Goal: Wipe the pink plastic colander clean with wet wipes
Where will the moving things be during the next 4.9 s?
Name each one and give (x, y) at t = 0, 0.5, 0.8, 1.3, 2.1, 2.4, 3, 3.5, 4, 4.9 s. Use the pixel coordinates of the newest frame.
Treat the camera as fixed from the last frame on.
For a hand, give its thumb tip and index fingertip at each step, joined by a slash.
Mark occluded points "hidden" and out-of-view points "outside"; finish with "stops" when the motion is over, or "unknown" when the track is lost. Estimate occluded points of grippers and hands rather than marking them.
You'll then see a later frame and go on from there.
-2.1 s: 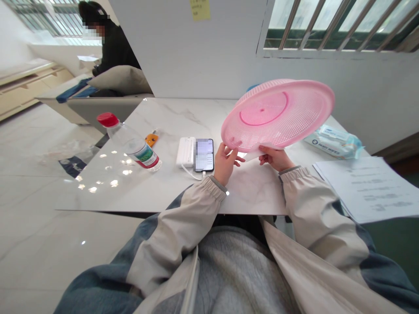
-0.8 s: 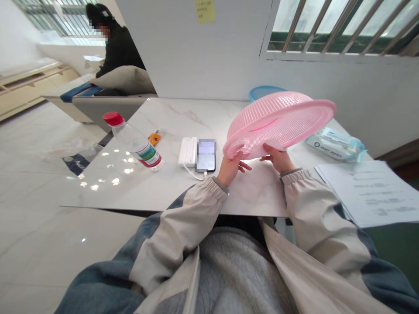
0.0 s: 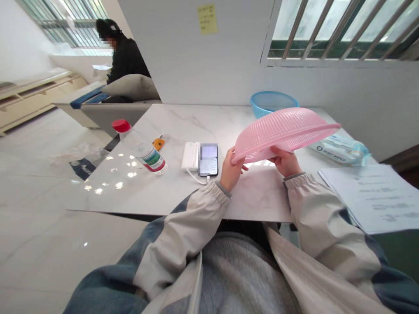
pink plastic colander: (285, 133) (283, 131) (284, 131) (285, 130) (284, 129) (284, 128) (279, 127) (274, 133) (277, 132) (278, 133)
left hand: (246, 153)/(242, 147) (240, 149)/(241, 146) (241, 149)/(243, 148) (242, 150)/(245, 148) (244, 151)/(247, 149) (244, 150)/(245, 145) (243, 149)/(244, 148) (242, 151)/(243, 147) (245, 151)/(248, 154) (246, 151)/(248, 151)
right hand: (270, 147)/(270, 142) (276, 145)/(277, 141) (276, 145)/(276, 142) (277, 145)/(276, 141) (276, 146)/(275, 141) (274, 147)/(274, 141) (271, 148)/(268, 144) (272, 148)/(275, 143) (274, 146)/(276, 140) (276, 146)/(278, 139)

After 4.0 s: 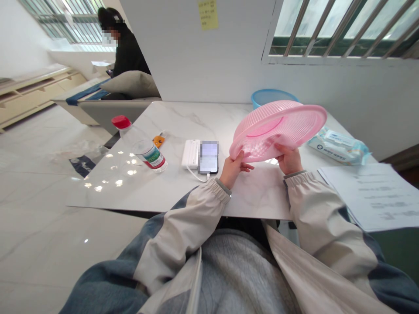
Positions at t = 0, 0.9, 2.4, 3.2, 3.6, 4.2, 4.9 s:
left hand: (245, 148)/(248, 151) (246, 149)/(248, 149) (238, 149)/(236, 137) (242, 151)/(234, 136) (239, 148)/(236, 140) (239, 151)/(239, 150) (245, 158)/(243, 156)
right hand: (275, 144)/(276, 138) (276, 144)/(279, 137) (284, 139)/(289, 138) (286, 140)/(292, 138) (291, 141)/(297, 138) stops

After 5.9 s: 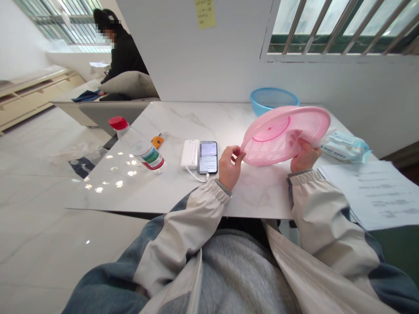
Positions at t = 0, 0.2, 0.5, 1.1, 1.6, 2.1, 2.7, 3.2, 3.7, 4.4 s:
left hand: (245, 151)/(242, 153) (248, 154)/(244, 155) (251, 159)/(248, 160) (252, 168)/(249, 168) (247, 153)/(244, 153) (256, 166)/(252, 170) (264, 174)/(257, 175) (253, 161)/(253, 161) (257, 167)/(256, 172) (259, 167)/(253, 167)
right hand: (297, 139)/(307, 136) (298, 139)/(306, 135) (299, 139)/(304, 136) (293, 140)/(298, 136) (298, 139)/(304, 134) (296, 142)/(299, 137) (295, 142)/(299, 137) (301, 140)/(308, 137) stops

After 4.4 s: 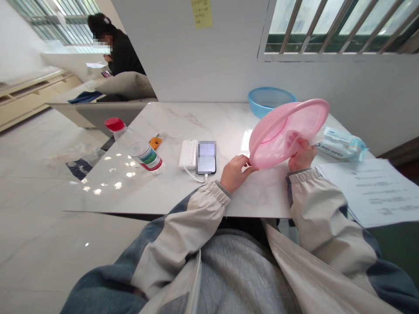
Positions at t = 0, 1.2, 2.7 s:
right hand: (298, 139)/(303, 134) (294, 138)/(294, 133) (291, 140)/(293, 134)

